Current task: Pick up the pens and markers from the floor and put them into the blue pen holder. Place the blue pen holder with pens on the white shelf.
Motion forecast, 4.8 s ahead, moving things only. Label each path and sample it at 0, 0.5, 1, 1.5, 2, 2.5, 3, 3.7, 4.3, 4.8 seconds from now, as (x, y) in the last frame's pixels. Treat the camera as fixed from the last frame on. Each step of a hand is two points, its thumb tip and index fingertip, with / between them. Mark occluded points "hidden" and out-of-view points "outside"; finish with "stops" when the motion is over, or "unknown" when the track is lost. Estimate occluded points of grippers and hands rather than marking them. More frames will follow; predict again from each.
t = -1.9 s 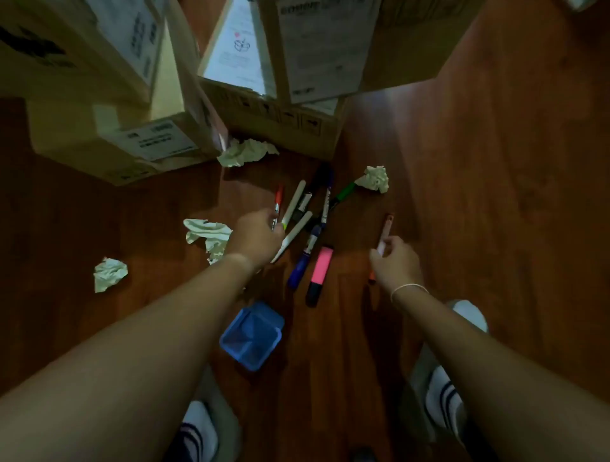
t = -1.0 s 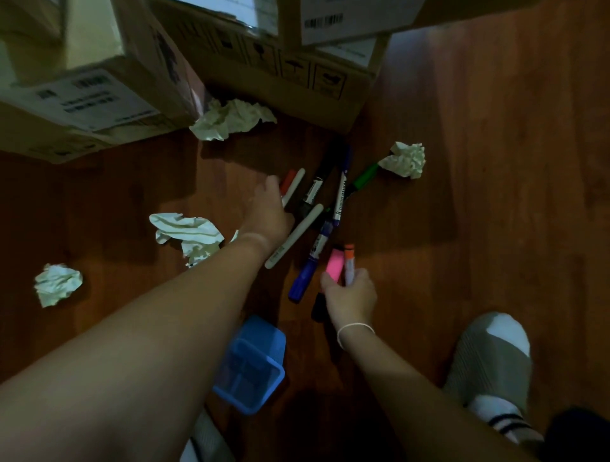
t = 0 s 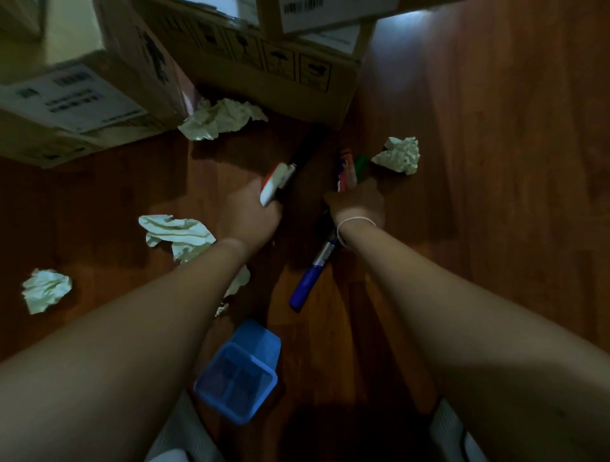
blue pen holder: (239, 372) (239, 372) (239, 372) (239, 372) (239, 372) (239, 372) (239, 372) (234, 381) (217, 371) hidden
bunch of white, red and black pens: (276, 183) (292, 162) (270, 195) (222, 242) (178, 460) (197, 458) (203, 438) (187, 444) (160, 443) hidden
bunch of pink, orange and blue markers: (346, 181) (361, 183) (343, 265) (327, 277) outside outside outside (214, 454) (197, 450) hidden
left hand: (273, 200)/(270, 196) (294, 176)/(275, 160) (277, 203)/(264, 200) (234, 243)/(237, 230) (207, 434)/(220, 422) (230, 429)/(236, 439) (228, 426)/(232, 425) (207, 385)/(207, 413) (153, 361)/(188, 357) unknown
right hand: (330, 190)/(356, 184) (333, 192)/(345, 189) (327, 250)/(340, 253) (312, 272)/(324, 264) outside/(265, 440) (237, 458)/(258, 425) (223, 443)/(250, 448) (256, 400)/(253, 426) (252, 350)/(239, 378) unknown

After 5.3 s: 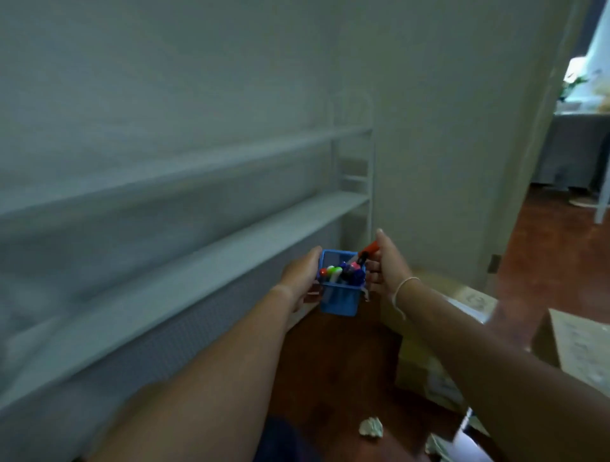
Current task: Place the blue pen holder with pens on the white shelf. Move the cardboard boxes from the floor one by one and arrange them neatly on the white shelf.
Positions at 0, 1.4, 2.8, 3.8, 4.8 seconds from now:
blue pen holder: (340, 284) (11, 340) outside stops
bunch of white, red and black pens: (330, 273) outside outside stops
bunch of pink, orange and blue markers: (355, 270) outside outside stops
left hand: (322, 250)/(334, 266) outside (6, 279)/(18, 290) (465, 238)/(458, 243) (606, 342)/(598, 346)
right hand: (378, 232)/(358, 255) (40, 310)/(39, 295) (110, 249)/(122, 254) (566, 272)/(558, 274) outside

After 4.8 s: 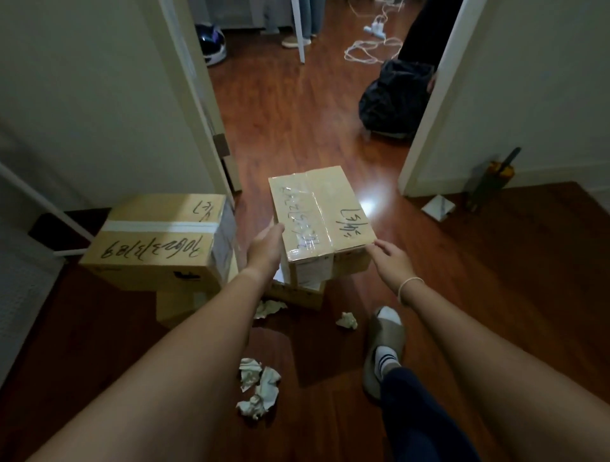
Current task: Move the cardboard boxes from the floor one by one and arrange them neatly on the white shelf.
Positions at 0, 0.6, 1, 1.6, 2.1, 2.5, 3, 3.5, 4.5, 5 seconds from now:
cardboard box with clear tape and handwriting: (319, 224) (320, 219) (319, 223) (298, 198) outside hidden hidden hidden hidden hidden
left hand: (280, 222)/(282, 223) (288, 208)/(272, 214) (295, 216)/(291, 218) (261, 190)/(257, 194) outside unknown
right hand: (367, 243)/(372, 237) (357, 207)/(372, 203) (347, 210)/(351, 212) (331, 182)/(330, 187) outside unknown

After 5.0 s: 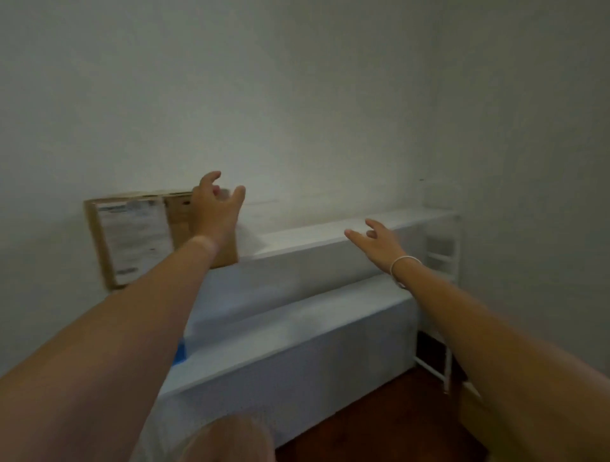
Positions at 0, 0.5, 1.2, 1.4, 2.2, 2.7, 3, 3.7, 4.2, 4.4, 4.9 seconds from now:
cardboard box with large white SPX label: outside outside outside outside outside outside outside outside (498, 222) (415, 210) (308, 225)
left hand: (242, 184)/(221, 171) (561, 276)/(519, 259) outside outside outside outside outside outside (444, 200)/(441, 188) (368, 190)/(367, 183) (266, 178)/(236, 174)
right hand: (346, 229)/(365, 218) outside outside outside outside outside outside outside (553, 208)/(524, 213) (465, 191)/(444, 194) (356, 174)/(348, 186)

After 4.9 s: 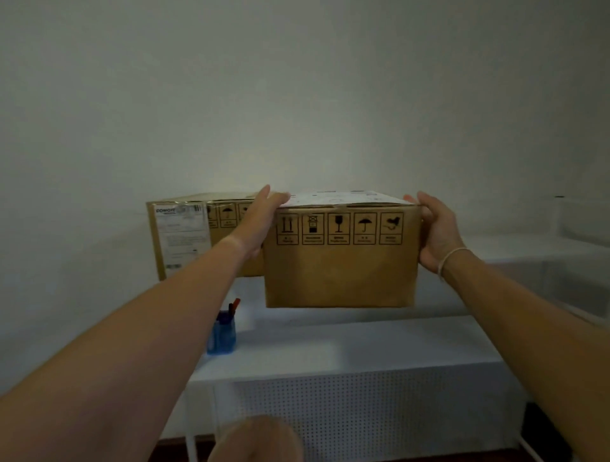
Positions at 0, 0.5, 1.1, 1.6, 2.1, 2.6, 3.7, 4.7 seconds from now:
cardboard box with large white SPX label: (341, 250) (332, 238) (328, 234) (339, 238) stops
left hand: (291, 193)/(271, 186) (309, 220)/(294, 184) (298, 220)/(282, 195) (363, 223)/(350, 199) outside outside outside outside
right hand: (408, 193)/(398, 208) (374, 191)/(386, 182) (361, 210)/(389, 185) (425, 246)/(457, 218) outside unknown

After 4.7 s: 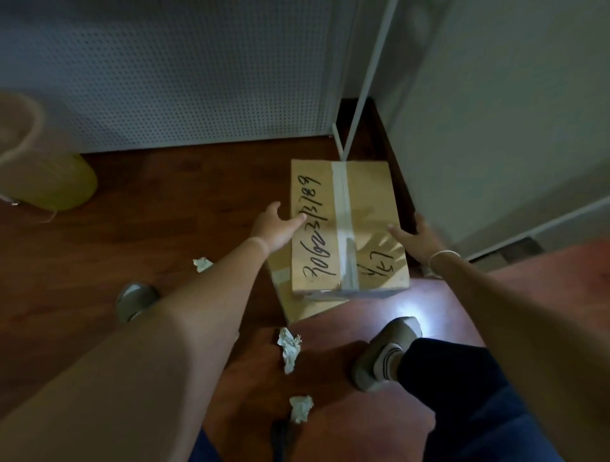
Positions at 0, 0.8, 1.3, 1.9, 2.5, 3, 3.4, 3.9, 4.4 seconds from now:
cardboard box with white tape and handwriting: (347, 229) (341, 228) (293, 127) outside outside outside outside outside outside
left hand: (306, 212)/(279, 200) (302, 213)/(288, 211) (184, 82)/(193, 90) unknown
right hand: (388, 224)/(417, 212) (370, 219)/(381, 214) (311, 93)/(336, 94) unknown

